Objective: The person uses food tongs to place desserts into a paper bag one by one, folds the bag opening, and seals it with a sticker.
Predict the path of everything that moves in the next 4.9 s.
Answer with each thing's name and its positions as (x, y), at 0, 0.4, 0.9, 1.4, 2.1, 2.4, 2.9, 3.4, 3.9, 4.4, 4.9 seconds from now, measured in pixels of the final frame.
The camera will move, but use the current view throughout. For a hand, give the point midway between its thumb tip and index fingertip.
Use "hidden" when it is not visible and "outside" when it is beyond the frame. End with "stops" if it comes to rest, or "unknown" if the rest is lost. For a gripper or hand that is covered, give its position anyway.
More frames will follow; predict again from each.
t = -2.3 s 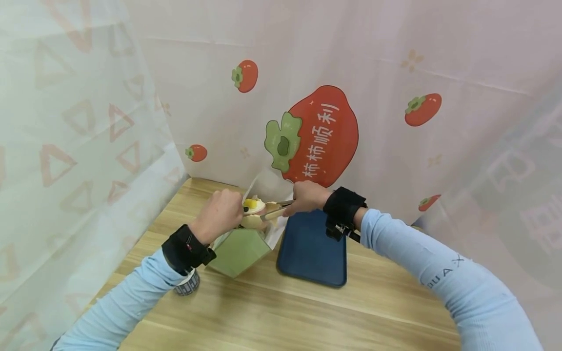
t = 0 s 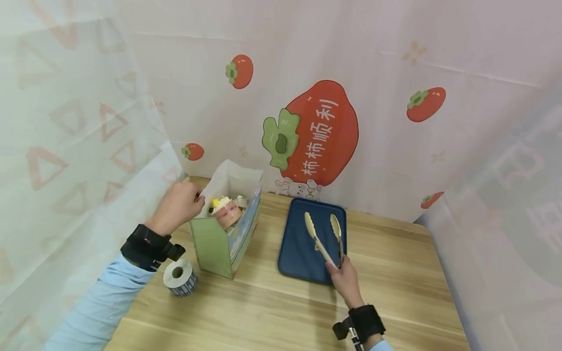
metal tongs with cream tips: (330, 247) (329, 251) (326, 253) (320, 257) stops
pink cake with cream and yellow fruit topping: (227, 213) (227, 213) (227, 213) (227, 213) (227, 213) (182, 194) (179, 195) (183, 195) (187, 194) (190, 198) (187, 200)
left hand: (191, 200) (194, 202) (203, 207) (215, 221) (202, 219) (197, 219) (192, 219) (192, 222) (195, 221) (193, 220) (196, 224)
right hand: (329, 262) (325, 266) (325, 271) (252, 179) (226, 184) (231, 186) (237, 182) (245, 195) (254, 202) (254, 206) (256, 210)

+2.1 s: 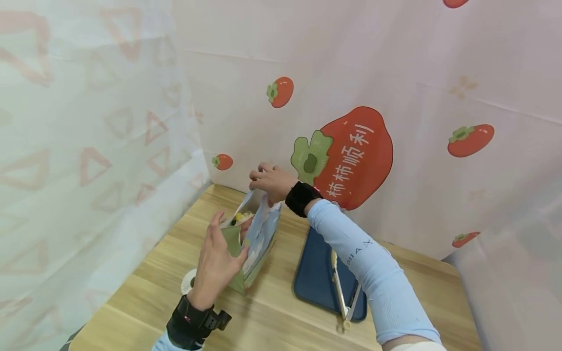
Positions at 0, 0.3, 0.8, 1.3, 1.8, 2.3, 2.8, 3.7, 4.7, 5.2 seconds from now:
paper bag with sky and meadow print: (252, 242) (250, 240) (248, 240) (250, 240) (254, 244) (252, 244) (253, 246) (257, 258) (294, 319) (321, 333)
pink cake with cream and yellow fruit topping: (245, 223) (242, 220) (243, 220) (243, 218) (250, 219) (251, 221) (251, 223) hidden (301, 290) (331, 308)
left hand: (230, 232) (225, 231) (220, 231) (219, 233) (222, 233) (220, 232) (223, 236) (222, 241) (258, 290) (287, 300)
right hand: (254, 197) (258, 199) (265, 197) (272, 211) (280, 219) (280, 223) (282, 227) (289, 236) (332, 300) (360, 321)

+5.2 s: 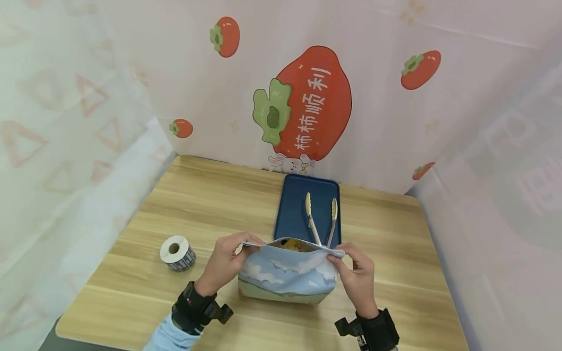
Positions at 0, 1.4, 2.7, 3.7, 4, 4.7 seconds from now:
left hand: (256, 249) (272, 251) (276, 255) (265, 250) (258, 248) (257, 253)
right hand: (325, 257) (319, 258) (311, 259) (317, 257) (319, 257) (322, 265)

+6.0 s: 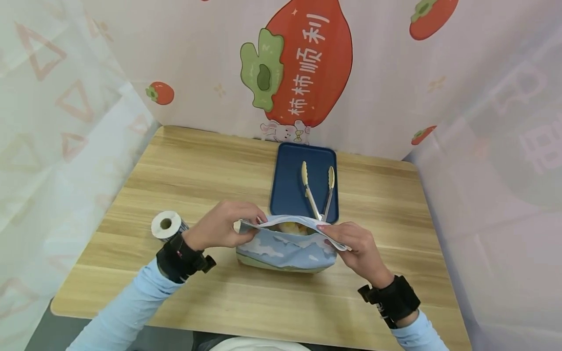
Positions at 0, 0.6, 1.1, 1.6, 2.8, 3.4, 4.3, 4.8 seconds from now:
pink cake with cream and yellow fruit topping: (292, 230) (292, 239) (290, 248) (289, 250) (289, 243) (290, 241) (288, 229) (288, 228)
left hand: (255, 232) (266, 238) (263, 246) (260, 247) (260, 246) (255, 234) (254, 209) (260, 200)
right hand: (319, 236) (321, 243) (321, 251) (320, 254) (320, 247) (325, 244) (346, 227) (324, 204)

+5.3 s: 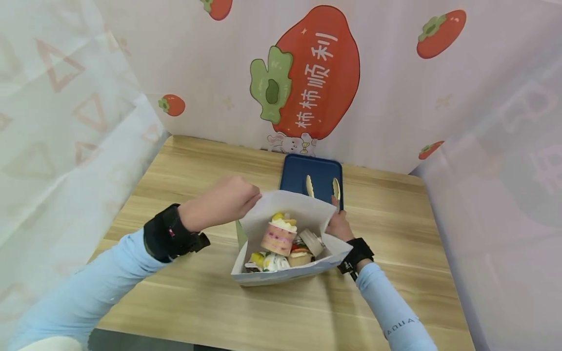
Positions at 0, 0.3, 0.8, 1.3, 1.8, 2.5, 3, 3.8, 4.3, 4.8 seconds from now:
paper bag with sky and meadow print: (286, 242) (268, 238) (230, 227) (225, 203) (220, 200) (217, 202) (217, 203) (218, 202) (221, 204) (224, 210)
metal tongs with cream tips: (325, 200) (328, 206) (345, 198) (342, 177) (261, 159) (218, 179) (214, 184) (212, 181) (220, 179) (222, 186)
pink cake with cream and yellow fruit topping: (279, 236) (262, 230) (227, 219) (214, 198) (209, 195) (209, 195) (207, 196) (214, 199) (215, 198) (216, 204)
left hand: (251, 203) (225, 196) (183, 181) (166, 170) (171, 174) (170, 178) (170, 180) (171, 181) (170, 179) (175, 180)
right hand: (324, 210) (335, 212) (351, 209) (350, 190) (295, 161) (248, 173) (238, 175) (234, 178) (235, 174) (227, 180)

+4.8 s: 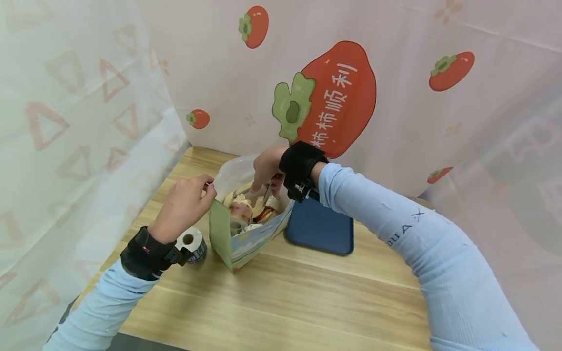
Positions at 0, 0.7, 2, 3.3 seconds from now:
paper bag with sky and meadow print: (249, 216) (249, 215) (249, 215) (262, 251)
metal tongs with cream tips: (259, 193) (303, 152) hidden (338, 221)
pink cake with cream and yellow fruit topping: (241, 211) (241, 212) (241, 212) (262, 232)
left hand: (207, 186) (208, 187) (215, 217) (227, 234)
right hand: (256, 188) (320, 165) unknown

